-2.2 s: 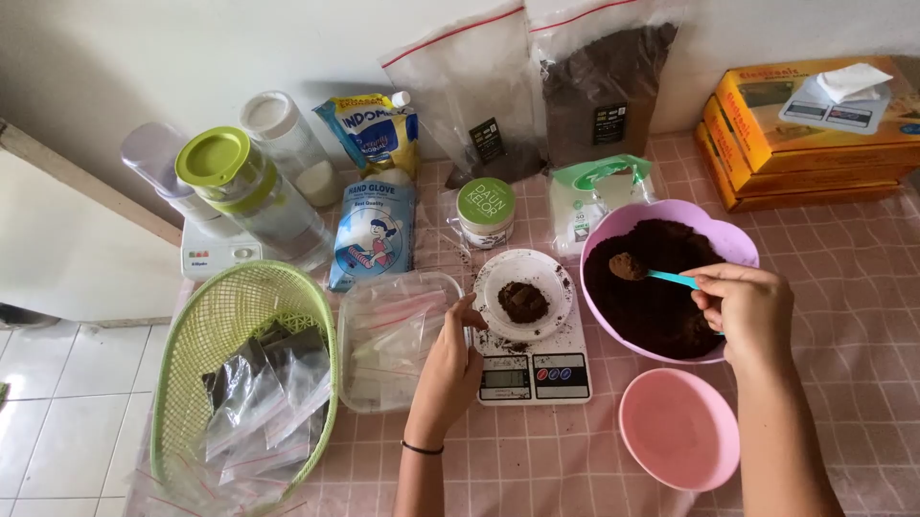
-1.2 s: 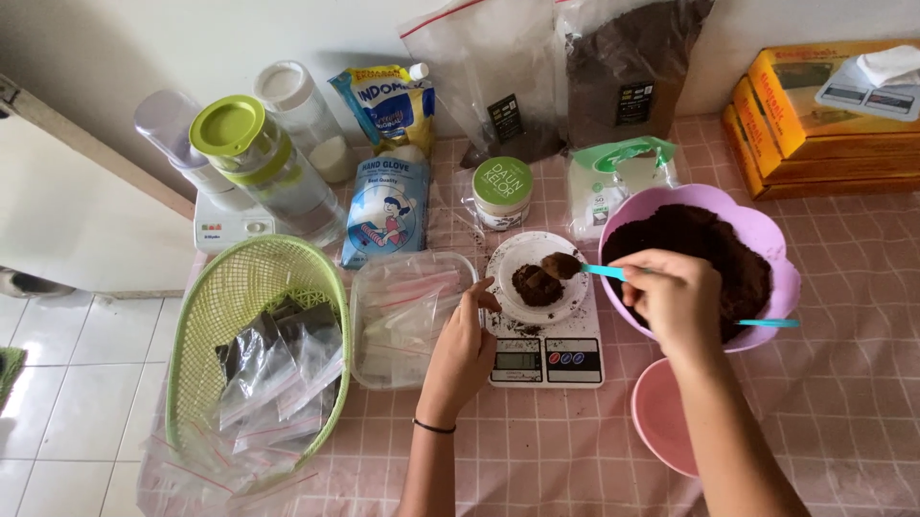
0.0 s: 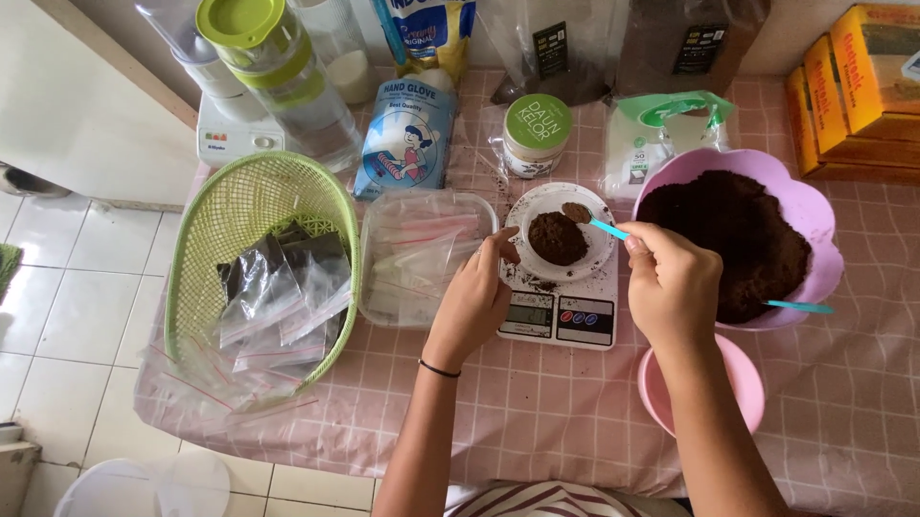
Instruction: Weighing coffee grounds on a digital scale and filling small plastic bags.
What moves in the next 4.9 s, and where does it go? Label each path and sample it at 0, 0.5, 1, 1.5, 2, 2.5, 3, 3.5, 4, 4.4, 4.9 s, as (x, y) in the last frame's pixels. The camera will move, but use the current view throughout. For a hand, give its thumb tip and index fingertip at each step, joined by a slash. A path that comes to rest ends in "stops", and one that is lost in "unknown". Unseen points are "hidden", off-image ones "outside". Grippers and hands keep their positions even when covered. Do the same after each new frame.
teal plastic spoon: (607, 228) (605, 222) (609, 216) (758, 240) (727, 269) (738, 249) (748, 243) (691, 250) (696, 264) (699, 275) (699, 275)
small clear zip bag: hidden hidden hidden hidden hidden hidden hidden hidden (417, 223) (417, 224) (535, 266)
left hand: (497, 289)/(516, 232) (497, 289)/(516, 232) (497, 288)/(517, 233) (491, 285)/(514, 237) (488, 287)/(513, 239) (488, 288)/(514, 237) (488, 289)/(514, 239) (468, 263)/(484, 231) (408, 253)/(437, 216) (429, 226)/(428, 224) (481, 236)/(488, 224)
right hand: (632, 234)/(616, 229) (639, 232)/(622, 226) (656, 230)/(629, 223) (783, 246)/(778, 228) (755, 271)/(733, 261) (771, 256)/(761, 242) (783, 248)/(767, 235) (702, 256)/(688, 241) (653, 261)/(654, 256) (594, 292)/(586, 284) (569, 296)/(571, 259)

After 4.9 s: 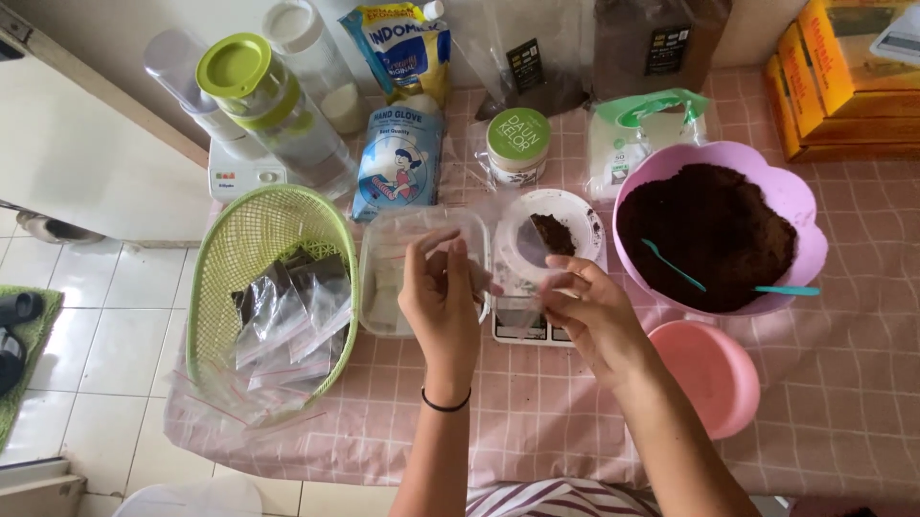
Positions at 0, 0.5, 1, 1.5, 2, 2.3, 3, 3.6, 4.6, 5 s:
small clear zip bag: (510, 270) (557, 267) (566, 289) (551, 297) (542, 296) (555, 284) (539, 292) (550, 288) (545, 282) (563, 315)
left hand: (452, 245)/(458, 234) (561, 310)/(553, 282) (561, 331)/(564, 302) (551, 328)/(550, 287) (512, 313)/(491, 273) (562, 337)/(534, 297) (496, 297)/(497, 287) (520, 317)/(518, 291) (503, 303)/(497, 283) (497, 288)/(490, 237)
right hand: (549, 296)/(550, 261) (566, 299)/(563, 293) (562, 312)/(566, 320) (559, 319)/(579, 346) (585, 324)/(598, 344) (564, 320)/(588, 322) (577, 307)/(596, 305) (567, 305)/(592, 310) (572, 296)/(598, 302) (584, 302)/(601, 292)

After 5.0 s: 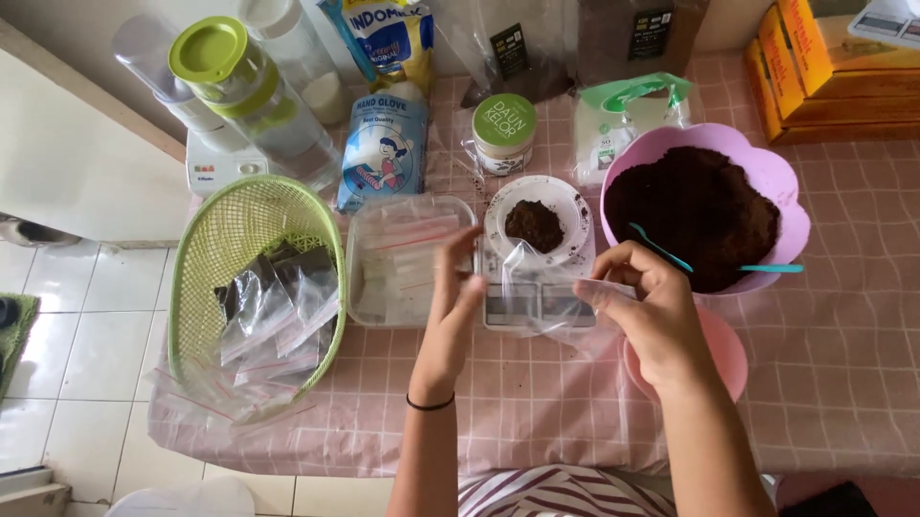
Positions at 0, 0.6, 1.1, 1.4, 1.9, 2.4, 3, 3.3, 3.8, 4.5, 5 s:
small clear zip bag: (553, 297) (586, 293) (583, 288) (578, 307) (574, 306) (586, 324) (575, 322) (581, 324) (567, 311) (565, 313) (599, 287)
left hand: (486, 270)/(478, 221) (534, 301)/(514, 252) (536, 281)/(537, 279) (551, 281)/(536, 288) (516, 276)/(512, 273) (532, 294)/(529, 282) (518, 297)/(514, 277) (526, 315)/(488, 251) (533, 307)/(521, 303) (519, 293)/(503, 310) (545, 307)/(529, 283)
right hand: (573, 284)/(590, 273) (613, 277)/(634, 286) (605, 283)/(628, 289) (591, 296)/(615, 297) (600, 293)/(626, 293) (609, 314)/(634, 312) (606, 306)/(627, 306) (611, 300)/(631, 298) (598, 294)/(598, 291) (601, 296)/(602, 293) (647, 272)/(649, 271)

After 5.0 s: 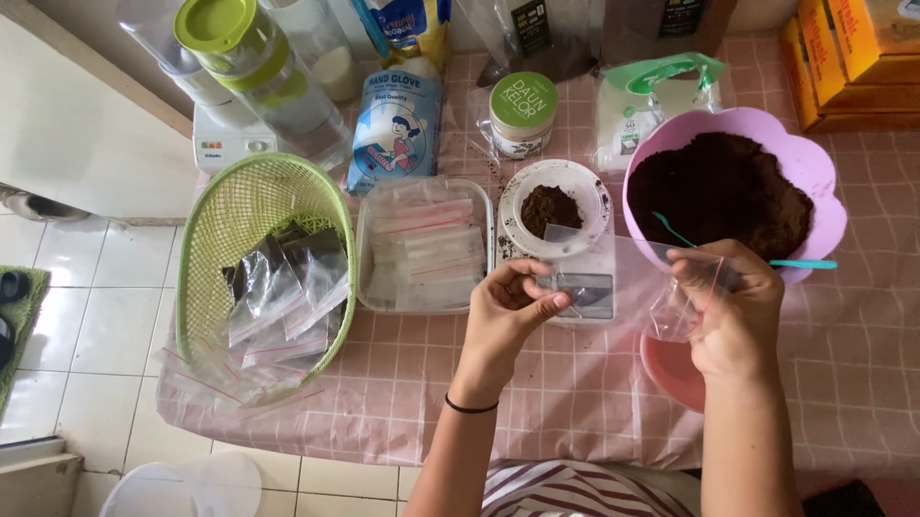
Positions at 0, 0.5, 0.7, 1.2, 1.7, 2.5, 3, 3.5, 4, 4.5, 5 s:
teal plastic spoon: (683, 238) (683, 238) (683, 238) (683, 238) (683, 238) (683, 238) (683, 238) (683, 238) (680, 244) (721, 214) (729, 188)
small clear zip bag: (627, 279) (620, 278) (614, 280) (587, 312) (582, 307) (578, 292) (594, 297) (562, 288) (507, 263) (537, 269) (510, 254)
left hand: (568, 298)/(551, 273) (551, 296)/(529, 271) (541, 287)/(524, 258) (604, 340)/(609, 259) (577, 314)/(592, 269) (531, 312)/(534, 246) (590, 312)/(587, 251) (591, 304)/(551, 242) (549, 271)/(490, 234) (583, 290)/(538, 234) (545, 267)/(515, 224)
right hand: (678, 264)/(680, 263) (675, 257)/(678, 258) (680, 253)/(683, 253) (581, 285)/(592, 294) (572, 317)/(577, 257) (624, 314)/(617, 256) (590, 324)/(584, 263) (624, 271)/(642, 249) (696, 263)/(714, 254) (753, 219)/(750, 217) (767, 204)/(768, 210)

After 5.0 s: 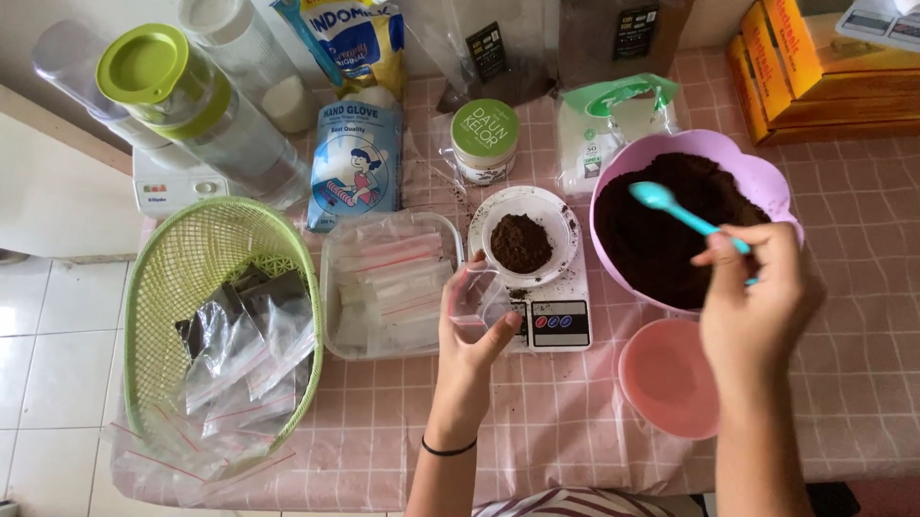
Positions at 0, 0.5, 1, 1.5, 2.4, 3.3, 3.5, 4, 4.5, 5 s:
teal plastic spoon: (690, 218) (553, 238) (534, 251) (560, 232) (586, 243) (592, 224) (571, 233) (539, 259) (554, 257) (590, 235)
small clear zip bag: (479, 299) (480, 293) (487, 288) (492, 278) (536, 249) (498, 252) (473, 262) (474, 263) (485, 261) (517, 244)
left hand: (515, 314)/(481, 263) (510, 301)/(482, 260) (520, 302)/(492, 258) (531, 293)/(492, 266) (562, 278)/(508, 222) (546, 273)/(483, 229) (526, 265)/(462, 225) (528, 267)/(462, 230) (533, 287)/(472, 238) (548, 272)/(492, 224)
right hand: (726, 232)/(728, 238) (573, 256)/(571, 253) (563, 271)/(549, 260) (598, 259)/(588, 244) (621, 281)/(607, 267) (622, 271)/(611, 253) (588, 257)/(577, 245) (562, 278)/(550, 269) (581, 273)/(573, 262) (634, 263)/(621, 250)

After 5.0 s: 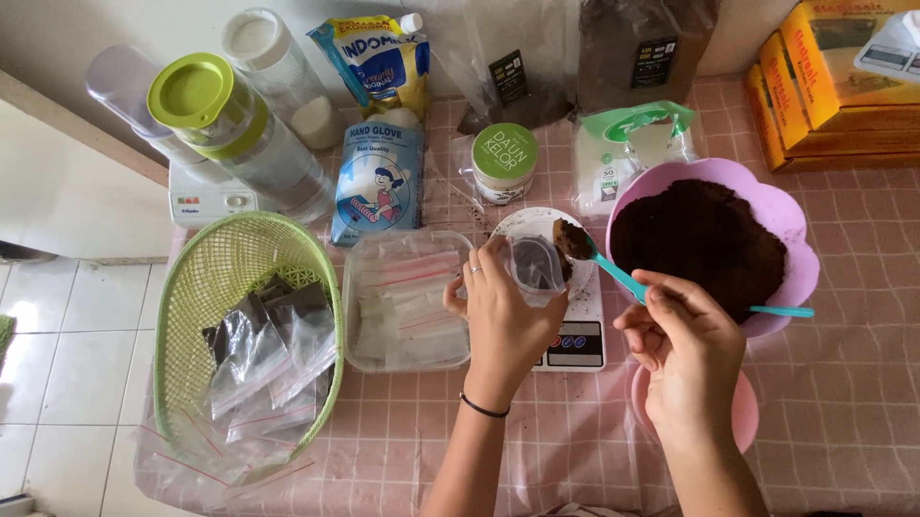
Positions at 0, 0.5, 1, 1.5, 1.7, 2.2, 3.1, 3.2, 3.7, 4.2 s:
teal plastic spoon: (607, 266) (589, 276) (585, 277) (566, 282) (549, 289) (584, 269) (566, 288) (570, 286) (601, 272) (577, 287)
small clear zip bag: (533, 267) (538, 269) (536, 268) (532, 269) (530, 269) (501, 273) (507, 280) (509, 279) (537, 274) (540, 274)
left hand: (563, 295)/(510, 247) (569, 291)/(510, 243) (566, 295)/(508, 246) (563, 298)/(502, 245) (560, 299)/(505, 247) (551, 291)/(494, 253) (550, 298)/(503, 265) (552, 297)/(504, 265) (562, 298)/(518, 265) (566, 296)/(520, 266)
right hand: (649, 291)/(636, 276) (634, 299)/(621, 286) (631, 305)/(618, 286) (615, 326)/(595, 308) (614, 315)/(579, 312) (607, 287)/(595, 278) (593, 306)/(586, 294) (597, 305)/(590, 293) (638, 299)/(627, 287) (609, 323)/(599, 304)

